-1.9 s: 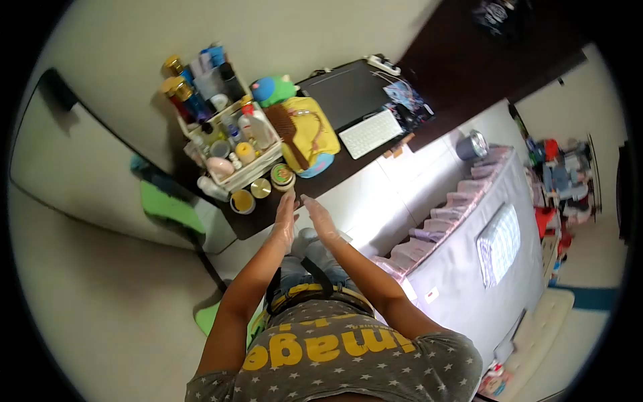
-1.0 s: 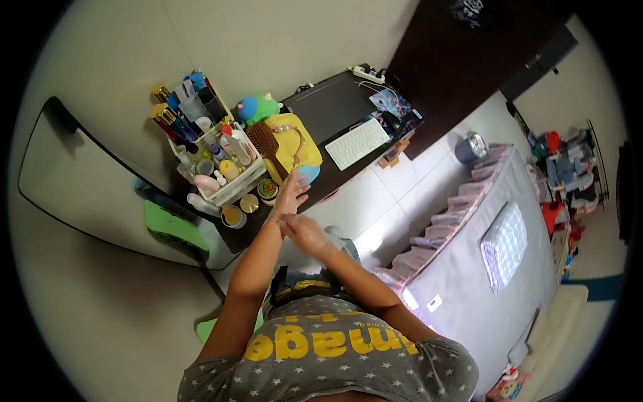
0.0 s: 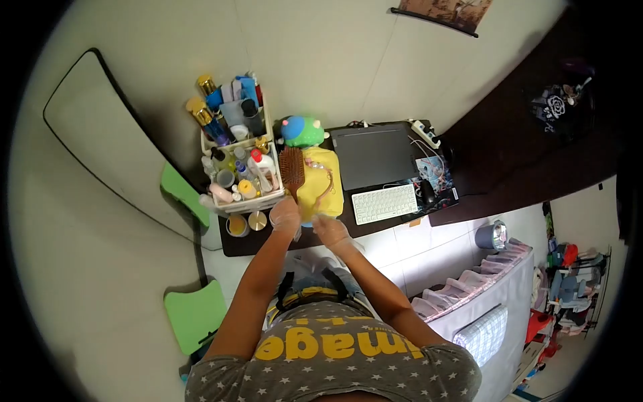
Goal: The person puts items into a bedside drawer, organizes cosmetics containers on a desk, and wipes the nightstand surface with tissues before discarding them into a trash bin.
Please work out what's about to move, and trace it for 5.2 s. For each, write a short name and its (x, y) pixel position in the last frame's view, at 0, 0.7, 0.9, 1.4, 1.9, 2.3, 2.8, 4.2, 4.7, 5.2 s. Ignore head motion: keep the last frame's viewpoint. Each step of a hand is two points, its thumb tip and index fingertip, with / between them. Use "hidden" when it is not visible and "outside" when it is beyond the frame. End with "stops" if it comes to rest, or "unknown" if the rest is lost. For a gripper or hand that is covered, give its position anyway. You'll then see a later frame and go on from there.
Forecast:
left hand: (300, 203)/(292, 205) (417, 246)/(414, 251) (450, 274)/(444, 277) (507, 290)/(498, 295) (553, 248)/(549, 250) (604, 227)/(609, 226) (606, 211)/(610, 211) (583, 231)/(581, 233) (581, 266)/(578, 267) (577, 301)/(575, 299)
right hand: (313, 219)/(316, 223) (413, 278)/(399, 273) (435, 309)/(427, 306) (486, 316)/(484, 316) (521, 278)/(519, 278) (539, 267)/(537, 266) (555, 251)/(554, 251) (576, 245)/(575, 245) (572, 273)/(570, 277) (572, 298)/(571, 299)

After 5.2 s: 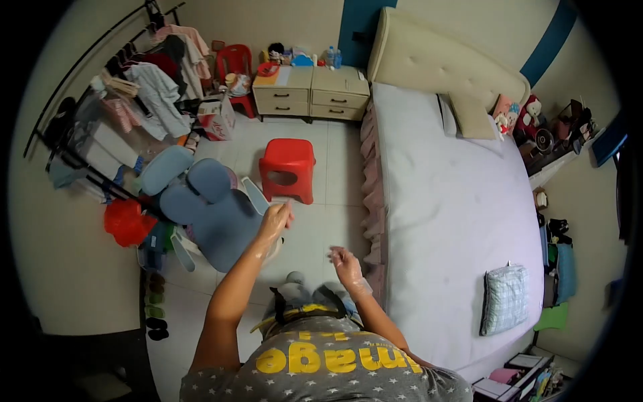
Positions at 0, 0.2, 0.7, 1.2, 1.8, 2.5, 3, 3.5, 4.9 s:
small white-capped jar: hidden hidden (332, 69) (332, 69) (332, 69) (333, 80) (321, 72) (320, 60) (322, 63)
left hand: (289, 201)/(291, 219) (323, 156)/(323, 174) (353, 97)/(354, 103) (337, 60)/(337, 62) (325, 52)/(327, 55) (310, 71)/(312, 74) (303, 71)/(304, 74) (302, 68)/(302, 70) (322, 61)/(322, 60)
right hand: (335, 254)/(333, 249) (360, 215)/(357, 215) (388, 110)/(384, 116) (361, 80)/(359, 81) (346, 59)/(346, 61) (331, 79)/(333, 80) (321, 72)/(321, 73) (317, 58)/(322, 57) (335, 64)/(331, 68)

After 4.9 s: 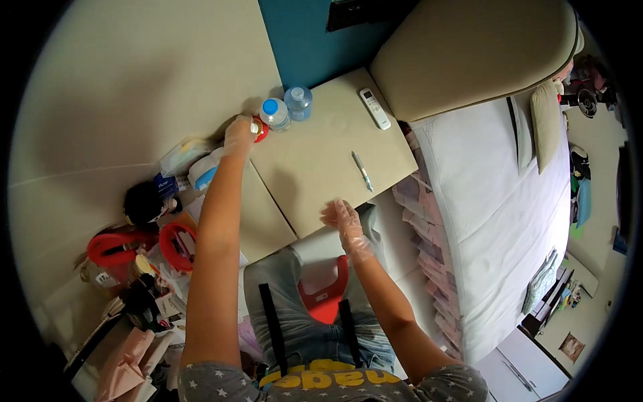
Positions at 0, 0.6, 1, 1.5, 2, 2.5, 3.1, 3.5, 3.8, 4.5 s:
light blue and white pen: (362, 171) (362, 171) (359, 167) (305, 199) (254, 209) (238, 214) (241, 220) stops
white tissue roll: (237, 144) (237, 144) (237, 144) (237, 144) (237, 144) (237, 144) (241, 146) (287, 223) (334, 323) (307, 349)
left hand: (254, 131)/(250, 122) (250, 130)/(247, 120) (301, 200)/(294, 196) (304, 204)/(305, 205) (259, 216)/(260, 218) (239, 221)/(235, 223) (244, 149)/(244, 141) (259, 230)/(266, 226) (296, 329)/(300, 317) (327, 337)/(326, 316)
right hand: (340, 199)/(328, 205) (344, 198)/(345, 197) (365, 181)/(366, 175) (305, 216)/(310, 213) (282, 227)/(285, 219) (283, 231)/(287, 229) (322, 239)/(323, 240) (314, 266)/(315, 247) (327, 311)/(321, 295) (388, 385)/(392, 378)

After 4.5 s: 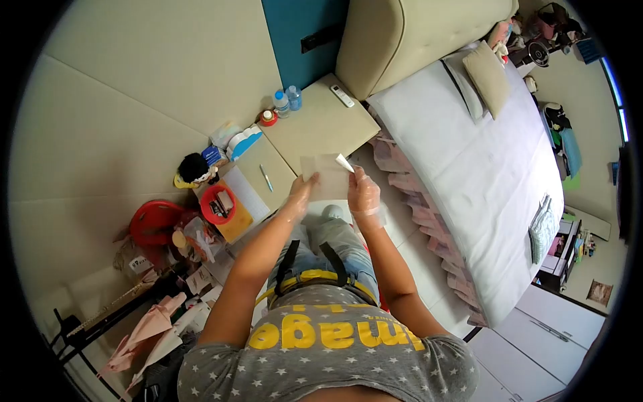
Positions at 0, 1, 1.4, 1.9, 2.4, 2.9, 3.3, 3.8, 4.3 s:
white tissue roll: (306, 171) (242, 171) (247, 168) (253, 172) stops
white tissue sheet: (334, 176) (339, 128) (324, 171) (349, 177) (492, 265) (510, 332) (518, 356) (512, 375) (520, 357)
left hand: (318, 173)/(318, 173) (257, 177)/(253, 174) (253, 171)/(243, 168) (309, 156)/(308, 155) (498, 258)/(494, 258) (517, 329)/(514, 332) (524, 348)/(522, 353) (515, 367)/(513, 371) (523, 350)/(523, 352)
right hand: (351, 174)/(352, 169) (349, 131)/(350, 129) (336, 167)/(336, 164) (365, 176)/(361, 176) (493, 280)/(489, 275) (503, 341)/(505, 341) (510, 363)/(513, 363) (509, 383)/(510, 380) (520, 359)/(520, 359)

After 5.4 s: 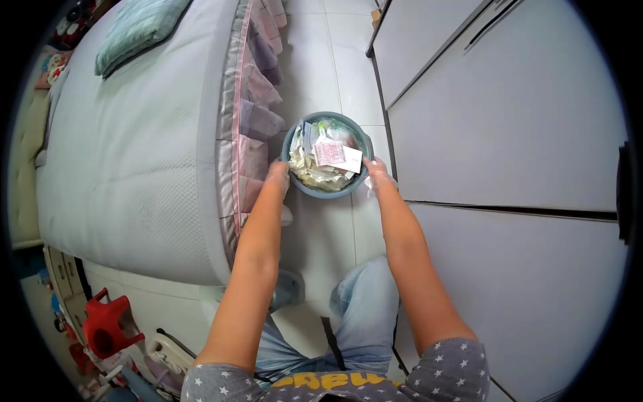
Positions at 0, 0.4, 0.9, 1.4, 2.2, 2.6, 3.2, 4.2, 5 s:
blue-gray round trash bin: (325, 155) (331, 173) (349, 269) (198, 351) (76, 307) (59, 288) (58, 270) (81, 261) (97, 255)
white tissue sheet: (370, 184) (376, 208) (399, 276) (272, 353) (71, 286) (53, 269) (54, 253) (80, 258) (95, 246)
left hand: (289, 162)/(285, 155) (290, 189)/(287, 175) (306, 292)/(293, 274) (196, 382)/(187, 368) (85, 335)/(85, 331) (66, 312)/(67, 311) (60, 290)/(61, 289) (81, 279)/(81, 276) (96, 272)/(97, 270)
right hand: (364, 157)/(372, 156) (370, 178)/(377, 173) (388, 248)/(390, 237) (236, 341)/(240, 326) (64, 286)/(66, 273) (49, 271)/(52, 262) (51, 254)/(53, 249) (76, 255)/(78, 250) (93, 249)/(94, 242)

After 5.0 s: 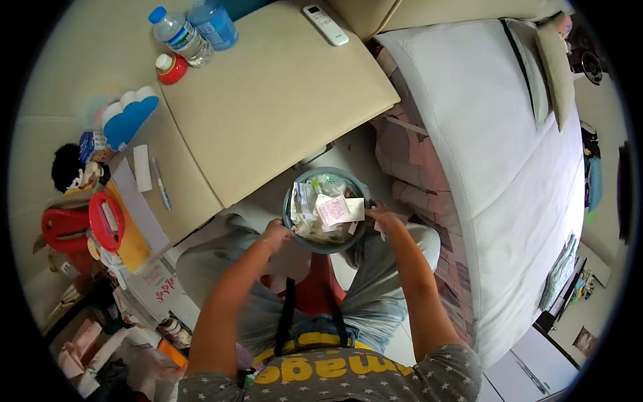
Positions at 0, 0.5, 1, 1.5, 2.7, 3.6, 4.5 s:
blue-gray round trash bin: (327, 209) (316, 207) (316, 207) (316, 207) (317, 203) (313, 207) (313, 207)
white tissue sheet: (382, 227) (373, 218) (328, 257) (252, 254) (358, 192) (330, 66) (254, 210)
white remote control: (325, 25) (325, 25) (325, 25) (325, 25) (325, 25) (321, 25) (181, 178)
left hand: (293, 232)/(291, 226) (280, 232)/(274, 234) (312, 271)/(308, 251) (240, 255)/(247, 247) (280, 227)/(271, 227) (237, 120)/(249, 114) (180, 177)/(175, 174)
right hand: (362, 211)/(368, 203) (365, 207)/(369, 202) (342, 242)/(331, 226) (271, 258)/(267, 238) (367, 178)/(372, 168) (323, 49)/(345, 40) (235, 184)/(242, 179)

